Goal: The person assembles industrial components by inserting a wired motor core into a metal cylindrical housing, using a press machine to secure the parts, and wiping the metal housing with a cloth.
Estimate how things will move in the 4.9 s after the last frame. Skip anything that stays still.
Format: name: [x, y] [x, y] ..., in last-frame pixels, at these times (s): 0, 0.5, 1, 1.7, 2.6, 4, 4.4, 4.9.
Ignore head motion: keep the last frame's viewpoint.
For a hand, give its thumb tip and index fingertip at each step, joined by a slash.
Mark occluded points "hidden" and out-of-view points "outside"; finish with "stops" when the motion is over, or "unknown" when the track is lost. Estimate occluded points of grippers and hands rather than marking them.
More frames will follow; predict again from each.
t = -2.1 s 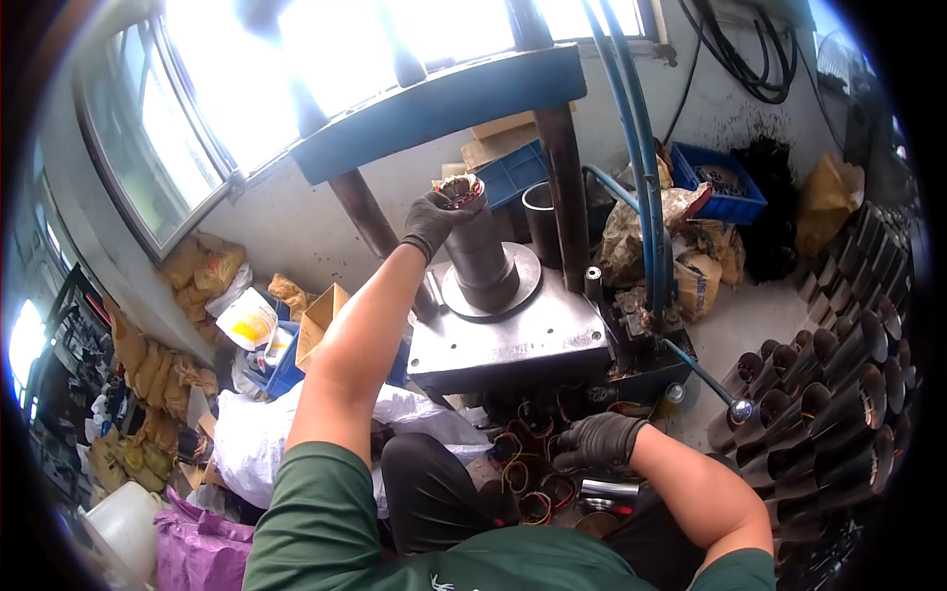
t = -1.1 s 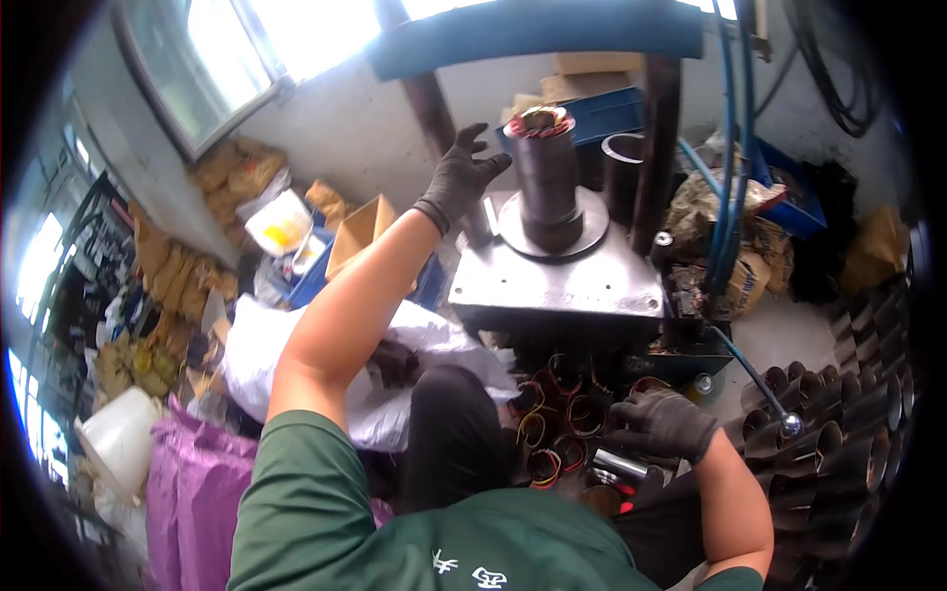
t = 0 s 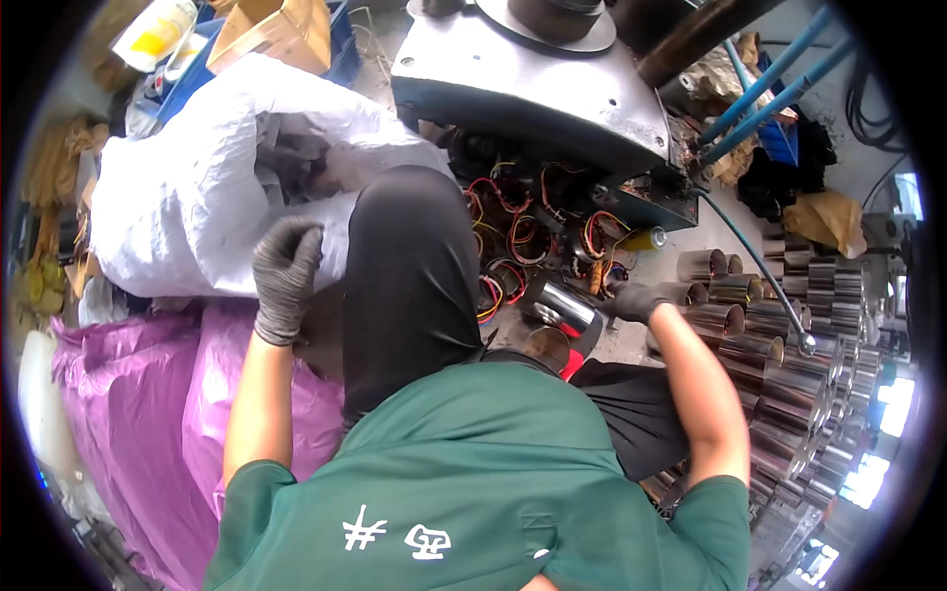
shiny steel cylindrical housing: [564, 307] [554, 303] [642, 224] outside hidden outside outside outside
press lever with chrome ball knob: [756, 263] [756, 263] [756, 263] [780, 208] [763, 185] [768, 236] [735, 271] [718, 277]
left hand: [317, 232]/[320, 228] [597, 189]/[599, 165] [587, 251]/[602, 230] outside unknown
right hand: [602, 303]/[613, 293] [571, 312]/[578, 304] [669, 285]/[670, 268] [843, 219]/[865, 218] [838, 191]/[858, 195] [827, 236]/[832, 222] [733, 352]/[736, 347] [700, 366]/[709, 370]

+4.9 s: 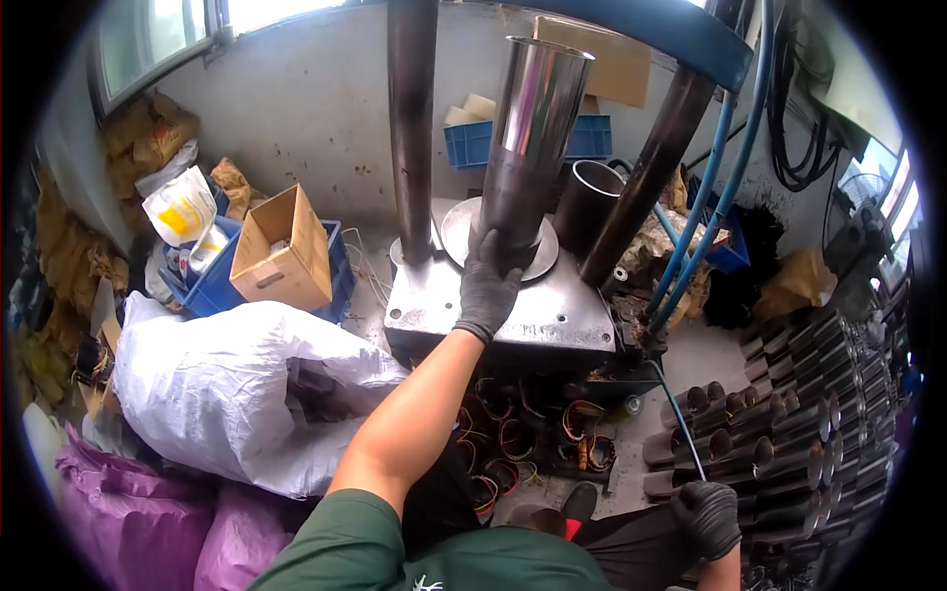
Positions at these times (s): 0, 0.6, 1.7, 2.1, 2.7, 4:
press lever with chrome ball knob: [681, 423] [682, 422] [683, 421] [704, 393] [691, 415] [684, 418]
right hand: [674, 502]/[685, 501] [684, 492]/[686, 489] [685, 491]/[689, 488] [747, 411]/[739, 401] [698, 489]/[692, 476] [690, 493]/[690, 483]

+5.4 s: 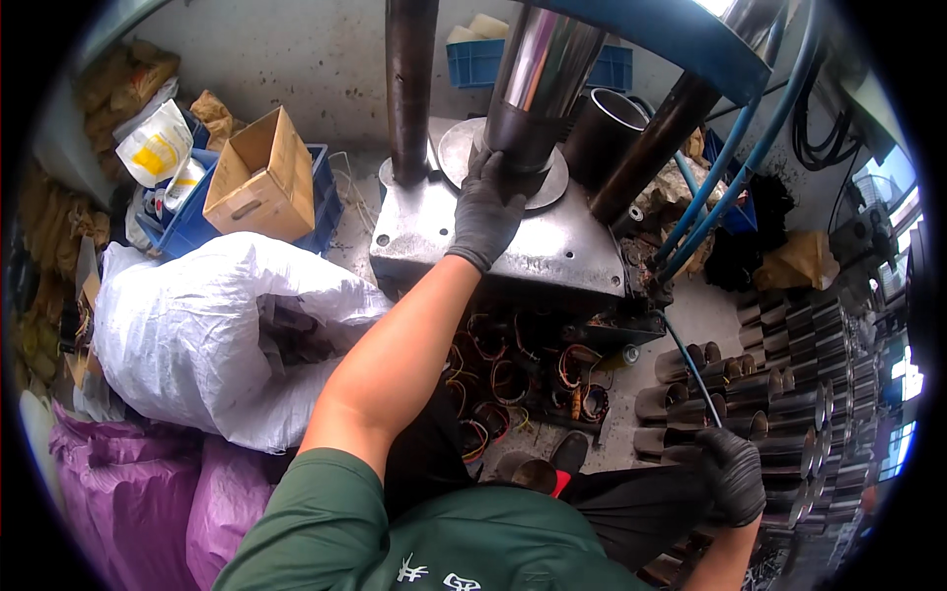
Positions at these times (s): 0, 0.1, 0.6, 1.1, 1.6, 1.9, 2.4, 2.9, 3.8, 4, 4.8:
press lever with chrome ball knob: [695, 375] [696, 378] [697, 373] [697, 369] [697, 367] [697, 367] [696, 365] [730, 330] [736, 301] stops
right hand: [705, 454]/[700, 438] [708, 450]/[702, 435] [709, 452]/[702, 436] [707, 447]/[701, 434] [717, 442]/[710, 427] [718, 441]/[710, 426] [724, 433]/[718, 419] [802, 314]/[800, 300] [796, 241]/[801, 231] [796, 242]/[799, 234] [798, 252]/[797, 250]

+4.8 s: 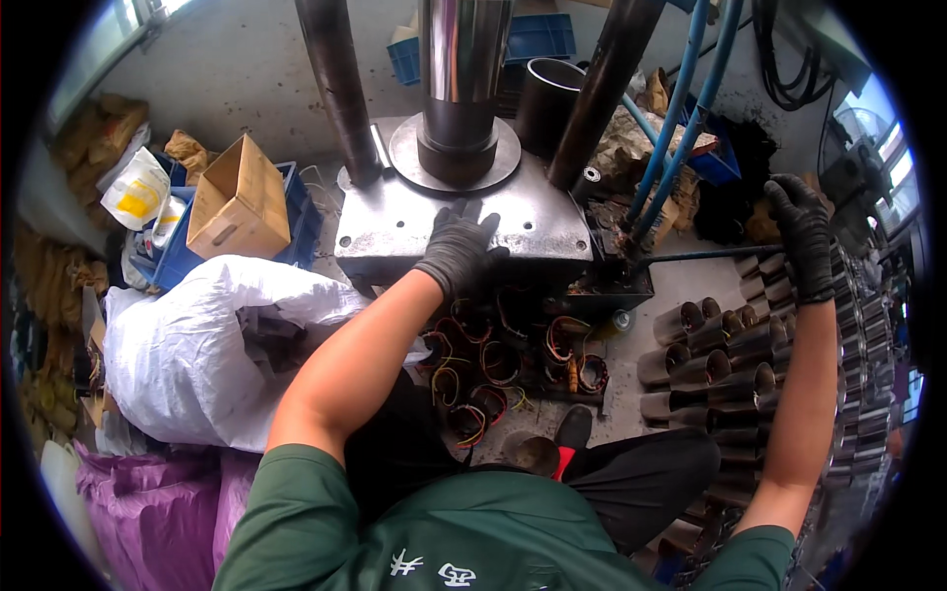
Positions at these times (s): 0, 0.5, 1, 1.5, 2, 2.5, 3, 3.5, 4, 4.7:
shiny steel cylindrical housing: [465, 47] [465, 47] [465, 47] [473, 43] [525, 81] [561, 289] [525, 246] [494, 236] [510, 243] [597, 299]
dark metal cylindrical press sleeve: [459, 121] [459, 121] [459, 121] [464, 119] [474, 120] [522, 211] [492, 178] [480, 170] [493, 167] [520, 203]
press lever with chrome ball knob: [722, 253] [699, 311] [696, 315] stops
left hand: [504, 253]/[496, 215] [556, 261]/[553, 220] [596, 279]/[599, 245] [595, 256]/[591, 244] [507, 159]/[499, 145] [519, 197]/[512, 171] [525, 155]/[503, 155] [493, 134]/[477, 134] [512, 139]/[507, 133] [527, 177]/[519, 126]
right hand: [770, 185]/[770, 184] [744, 341]/[749, 322] [610, 249]/[609, 215] [477, 11]/outside [527, 115]/[517, 102] [595, 314]/[565, 269] [564, 269]/[550, 272] [544, 270]/[530, 274] [534, 282]/[516, 276] [649, 328]/[607, 288]

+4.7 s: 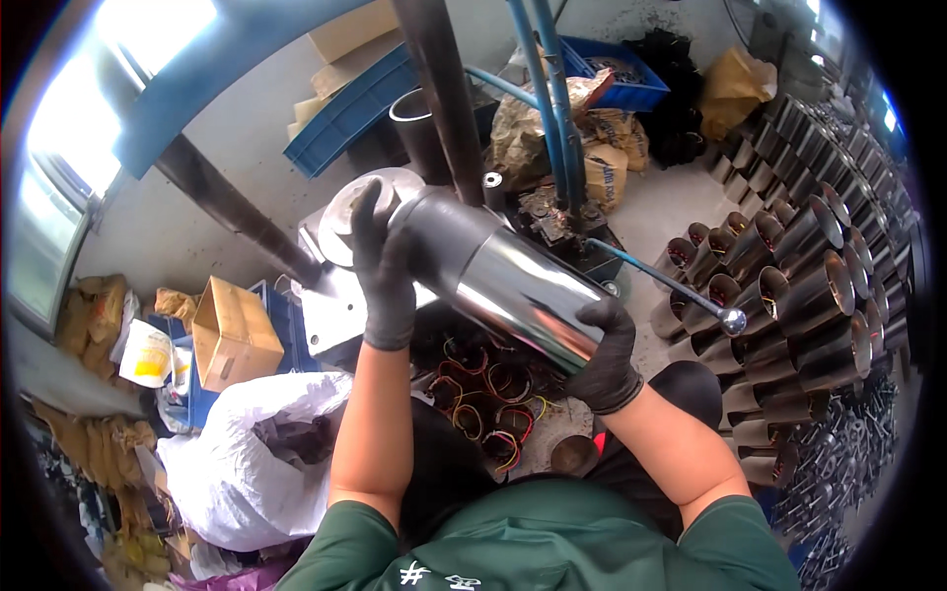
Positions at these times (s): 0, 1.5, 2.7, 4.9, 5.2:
shiny steel cylindrical housing: [533, 301] [511, 299] [479, 307] [479, 314] [468, 294]
dark metal cylindrical press sleeve: [440, 241] [453, 230] [421, 251] [427, 247] [419, 231]
left hand: [403, 230]/[378, 189] [445, 193]/[440, 193] [422, 211]/[413, 208] [414, 210]/[405, 207] [436, 205]/[424, 208]
right hand: [591, 308]/[539, 286] [560, 319]/[528, 308] [518, 321]/[502, 317] [518, 330]/[489, 317] [509, 319]/[501, 320]

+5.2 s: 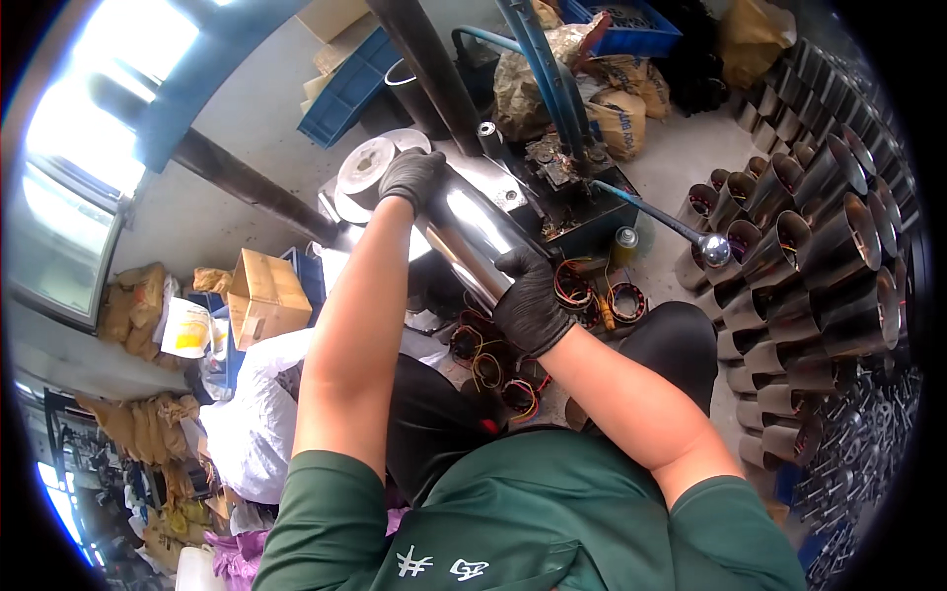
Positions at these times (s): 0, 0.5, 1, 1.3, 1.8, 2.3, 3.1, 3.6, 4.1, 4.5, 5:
shiny steel cylindrical housing: [473, 241] [487, 253] [641, 284] [727, 192] [797, 436] [820, 416] hidden hidden hidden hidden hidden
dark metal cylindrical press sleeve: [431, 186] [437, 191] [410, 213] [413, 213] [434, 207] [430, 209] [464, 203] [452, 191] [426, 168] [379, 128] [361, 139]
left hand: [438, 159]/[430, 163] [422, 171]/[416, 162] [384, 155]/[385, 159] [398, 145]/[393, 153] [395, 146]/[386, 148] [393, 148]/[380, 150] [412, 209]/[402, 205] [443, 196]/[461, 198] [409, 177]/[438, 171] [375, 154]/[399, 127] [376, 171]/[391, 163]
right hand: [502, 261]/[496, 262] [513, 285]/[504, 285] [618, 239]/[612, 245] [735, 182]/[720, 186] [803, 427]/[802, 408] [819, 407]/[818, 406] [582, 348]/[554, 299] [470, 250]/[457, 207] [427, 190]/[421, 175] [387, 145]/[370, 142] [331, 123]/[339, 120]

